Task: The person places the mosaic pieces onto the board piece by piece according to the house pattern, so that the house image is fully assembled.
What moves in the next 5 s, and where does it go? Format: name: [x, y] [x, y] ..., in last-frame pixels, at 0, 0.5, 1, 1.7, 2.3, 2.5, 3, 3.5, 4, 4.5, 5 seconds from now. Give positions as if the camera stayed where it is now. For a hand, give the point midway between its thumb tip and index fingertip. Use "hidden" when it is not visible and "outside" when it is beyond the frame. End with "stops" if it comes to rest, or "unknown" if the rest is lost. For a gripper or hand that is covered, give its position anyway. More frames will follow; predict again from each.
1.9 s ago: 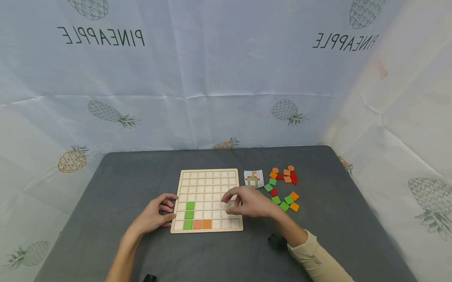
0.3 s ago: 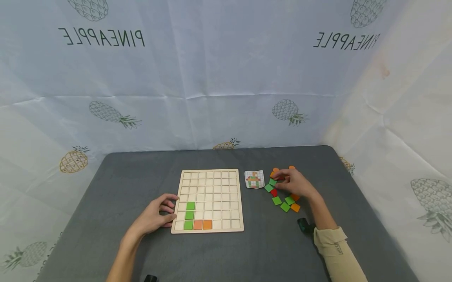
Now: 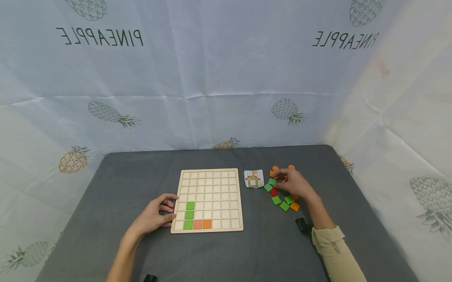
mint green square tile: [272, 182] [272, 182] [273, 182] [259, 183] [240, 192] [233, 195] [218, 202] [216, 204] stops
right hand: [274, 183] [275, 184] [275, 183] [260, 186] [242, 196] [234, 199] [219, 205] [216, 207] [219, 207] [237, 201] [261, 191]

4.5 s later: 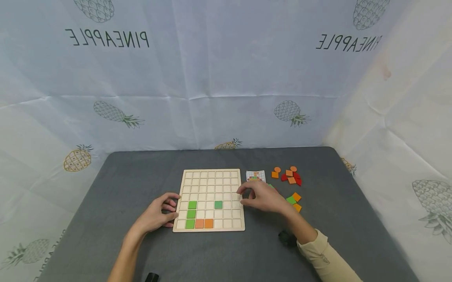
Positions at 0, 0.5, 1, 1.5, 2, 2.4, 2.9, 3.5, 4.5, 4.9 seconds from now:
mint green square tile: [270, 186] [270, 186] [270, 187] [269, 186] [272, 185] [260, 190] [237, 199] [221, 210] [219, 213] [218, 213]
right hand: [240, 201] [263, 192] [270, 190] [271, 189] [272, 187] [261, 192] [238, 202] [220, 213] [219, 214] [227, 212]

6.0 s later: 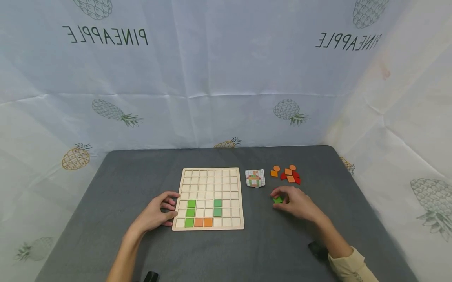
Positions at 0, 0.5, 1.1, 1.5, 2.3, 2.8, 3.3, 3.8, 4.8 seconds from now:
bright green square tile: [278, 200] [277, 200] [272, 202] [261, 203] [225, 209] [218, 221] stops
right hand: [273, 205] [277, 204] [273, 206] [261, 208] [223, 214] [217, 226] [216, 226] [221, 222] [261, 192]

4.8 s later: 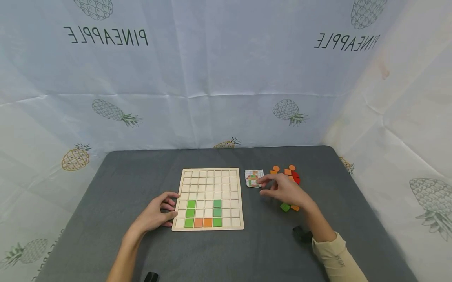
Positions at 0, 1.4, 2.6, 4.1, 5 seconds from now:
peach square tile: [291, 179] [290, 180] [264, 176] [205, 189] [192, 195]
right hand: [261, 192] [291, 182] [263, 179] [203, 191] [189, 198]

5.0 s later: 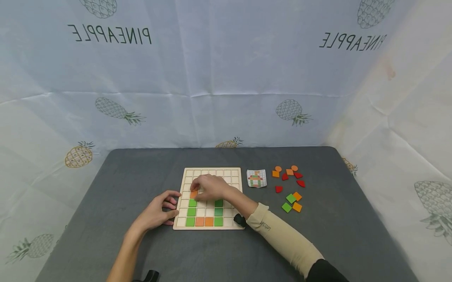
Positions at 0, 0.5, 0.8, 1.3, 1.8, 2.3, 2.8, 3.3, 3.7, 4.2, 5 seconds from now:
orange square tile: [275, 174] [275, 174] [275, 174] [275, 174] [275, 174] [275, 174] [276, 174] [277, 175] [272, 174] [256, 176] [229, 179]
right hand: [191, 197] [199, 195] [208, 195] [235, 192] [263, 182] [273, 176] [276, 177] [278, 176] [274, 176] [258, 178] [229, 182]

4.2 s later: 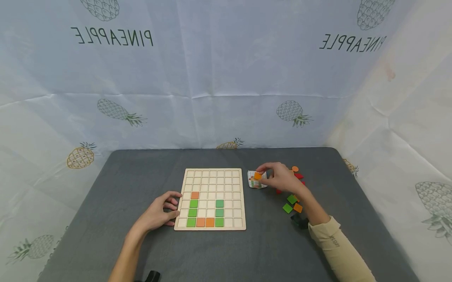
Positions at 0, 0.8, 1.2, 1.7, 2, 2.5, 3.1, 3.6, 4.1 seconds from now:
orange square tile: [257, 176] [230, 179] [217, 188] [206, 193] [203, 195] stops
right hand: [259, 179] [230, 183] [216, 190] [204, 196] [202, 198] [206, 196] [225, 186] [254, 174] [280, 171]

